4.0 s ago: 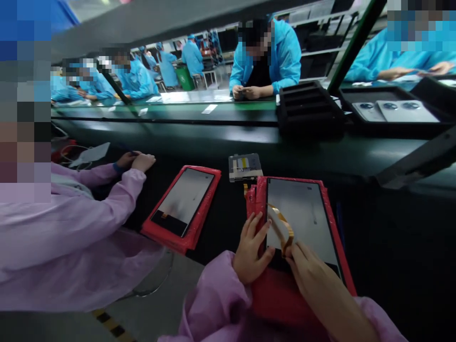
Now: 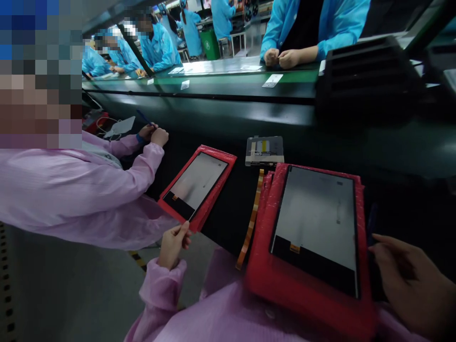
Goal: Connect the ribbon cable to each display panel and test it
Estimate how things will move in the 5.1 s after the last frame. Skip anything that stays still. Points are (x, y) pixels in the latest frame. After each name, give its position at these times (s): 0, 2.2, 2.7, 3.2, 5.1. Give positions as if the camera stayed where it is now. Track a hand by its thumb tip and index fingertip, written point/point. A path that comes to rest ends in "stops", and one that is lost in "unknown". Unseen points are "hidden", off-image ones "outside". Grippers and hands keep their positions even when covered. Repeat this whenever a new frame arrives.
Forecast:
display panel: (196, 184) (304, 250) (332, 246) (315, 245) (316, 230)
red bubble wrap sleeve: (198, 188) (318, 269) (342, 254) (321, 254) (317, 236)
blue pen: (371, 223) (371, 223) hidden hidden outside
right hand: (376, 250)/(374, 239) (369, 283)/(353, 245) (398, 287)/(391, 241) (360, 263)/(367, 239) (375, 276)/(381, 281)

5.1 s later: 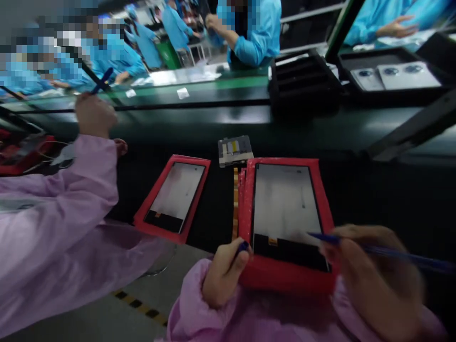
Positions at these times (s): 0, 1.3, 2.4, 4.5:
orange ribbon cable: (236, 204) (236, 204) (236, 204) (262, 217)
blue pen: (381, 252) (325, 262) (302, 278) (207, 195)
left hand: (249, 255)/(255, 266) (282, 282)/(282, 258) (263, 280)/(263, 297) (265, 230)/(265, 228)
right hand: (329, 237)/(334, 240) (293, 251)/(302, 270) (274, 301)/(273, 282) unknown

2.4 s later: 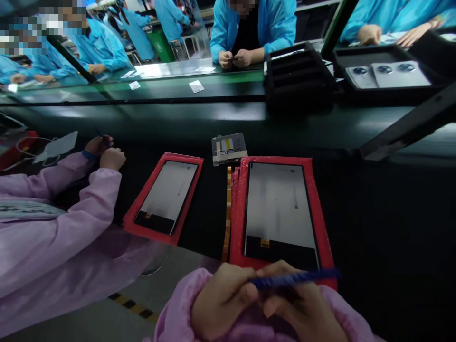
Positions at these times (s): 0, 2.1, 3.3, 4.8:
orange ribbon cable: (228, 217) (254, 218) (261, 186) (263, 201)
blue pen: (294, 279) (199, 194) stops
left hand: (252, 286)/(253, 301) (258, 231)/(258, 229) (232, 182)/(235, 177) (252, 246)/(256, 239)

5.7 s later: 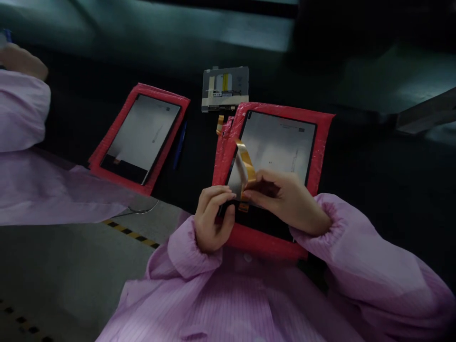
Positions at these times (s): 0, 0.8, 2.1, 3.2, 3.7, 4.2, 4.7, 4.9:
display panel: (274, 166) (274, 166) (274, 166) (274, 166) (274, 166) (267, 176) (288, 176) (301, 163)
left hand: (231, 205)/(237, 198) (230, 215)/(237, 212) (230, 216)/(238, 212) (238, 219)/(243, 212) (236, 217)/(240, 208) (221, 209)/(225, 189) (218, 201)/(226, 187) (201, 125)/(207, 117)
right hand: (244, 192)/(249, 194) (246, 201)/(255, 203) (246, 203)/(243, 207) (247, 203)/(245, 209) (258, 193)/(245, 190) (299, 222)/(301, 203) (311, 205)/(359, 161) (317, 201)/(334, 138)

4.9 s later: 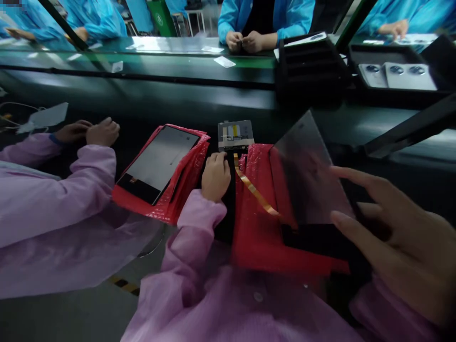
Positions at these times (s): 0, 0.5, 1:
display panel: (313, 185) (294, 171) (298, 170)
left hand: (225, 163)/(228, 157) (224, 144)/(222, 138) (226, 142)/(225, 136)
right hand: (332, 208)/(329, 169) (312, 219)/(288, 193) (308, 233)/(298, 232)

